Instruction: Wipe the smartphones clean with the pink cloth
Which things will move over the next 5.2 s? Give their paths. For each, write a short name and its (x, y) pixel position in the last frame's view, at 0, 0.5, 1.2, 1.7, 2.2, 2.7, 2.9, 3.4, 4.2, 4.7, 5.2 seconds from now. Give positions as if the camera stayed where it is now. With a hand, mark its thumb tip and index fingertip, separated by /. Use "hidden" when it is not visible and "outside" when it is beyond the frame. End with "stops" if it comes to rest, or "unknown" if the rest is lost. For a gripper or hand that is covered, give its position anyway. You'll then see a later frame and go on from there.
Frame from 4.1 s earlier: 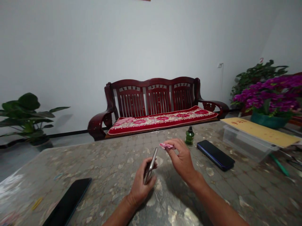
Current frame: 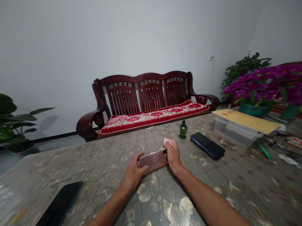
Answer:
small pink cloth: (168, 143) (164, 144) (163, 148) (159, 153) (159, 153) (157, 154) (153, 157) (154, 156) (154, 157) (152, 158) (151, 159)
left hand: (150, 168)/(146, 155) (150, 173)/(148, 156) (149, 174)/(147, 157) (148, 176)/(143, 155) stops
right hand: (167, 141)/(166, 142) (164, 144)/(163, 145) (163, 148)/(161, 148) (160, 153)/(159, 154) (160, 153)/(160, 155) (158, 154)/(158, 156) (154, 156)/(154, 158) (155, 156)/(154, 157) (155, 155)/(155, 157) (153, 156)/(153, 157) (152, 157)/(152, 158)

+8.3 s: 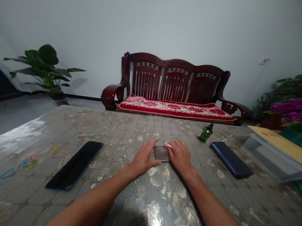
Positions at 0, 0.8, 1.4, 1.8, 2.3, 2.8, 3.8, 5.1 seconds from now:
small pink cloth: (168, 146) (161, 152) (165, 154) (168, 156) (169, 156) (168, 158) (177, 154) (183, 150)
right hand: (168, 146)/(167, 147) (163, 151)/(161, 153) (166, 154)/(164, 156) (169, 156)/(168, 159) (171, 156)/(170, 158) (170, 158)/(169, 160) (179, 153)/(177, 155) (183, 150)/(183, 152)

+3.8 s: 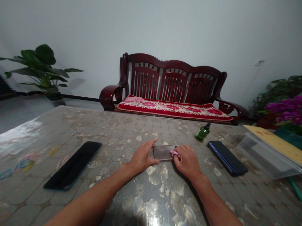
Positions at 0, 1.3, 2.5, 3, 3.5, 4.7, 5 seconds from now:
small pink cloth: (175, 153) (181, 149) (186, 154) (185, 146) (179, 145) (178, 145) (173, 147)
right hand: (177, 153)/(175, 154) (181, 149)/(180, 151) (186, 153)/(185, 155) (186, 146)/(184, 147) (181, 144)/(178, 146) (180, 144)/(178, 146) (175, 145)/(173, 148)

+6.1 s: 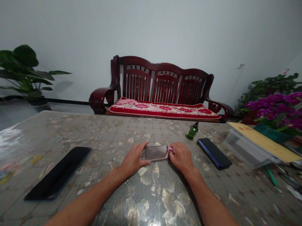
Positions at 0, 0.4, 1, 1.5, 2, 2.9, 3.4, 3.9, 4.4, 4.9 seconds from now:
small pink cloth: (171, 149) (153, 157) (157, 156) (169, 152) (168, 151) (162, 151) (158, 149) (157, 150) (167, 151) (177, 144)
left hand: (148, 162)/(148, 143) (148, 162)/(148, 141) (147, 162)/(148, 142) (147, 162)/(148, 143) (148, 163)/(148, 143) (147, 163)/(147, 142) (147, 164)/(147, 142) (147, 163)/(148, 143) (147, 162)/(150, 149) (150, 157)/(153, 151)
right hand: (171, 149)/(170, 151) (157, 157)/(154, 158) (160, 156)/(158, 157) (169, 151)/(168, 153) (169, 151)/(168, 152) (163, 150)/(161, 152) (159, 149)/(158, 151) (159, 150)/(157, 152) (168, 150)/(167, 153) (177, 143)/(175, 143)

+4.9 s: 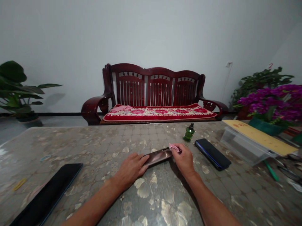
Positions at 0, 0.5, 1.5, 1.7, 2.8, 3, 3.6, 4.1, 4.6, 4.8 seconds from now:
silver-bronze smartphone: (157, 157) (154, 155) (159, 153) (158, 152) (149, 150) (143, 155) (138, 151) stops
small pink cloth: (174, 148) (162, 154) (178, 144) (175, 144) (165, 140) (158, 147) (143, 164) (152, 160) (143, 166) (151, 162)
left hand: (147, 166)/(150, 159) (147, 159)/(149, 159) (149, 167)/(151, 156) (154, 165)/(152, 147) (154, 158)/(154, 148) (142, 144)/(150, 144) (130, 141)/(145, 140) (129, 144)/(140, 138) stops
right hand: (174, 147)/(172, 147) (163, 153)/(160, 154) (177, 142)/(177, 142) (175, 143)/(174, 141) (162, 141)/(161, 141) (156, 146)/(155, 146) (147, 161)/(144, 163) (155, 160)/(150, 159) (146, 167)/(141, 164) (152, 162)/(147, 160)

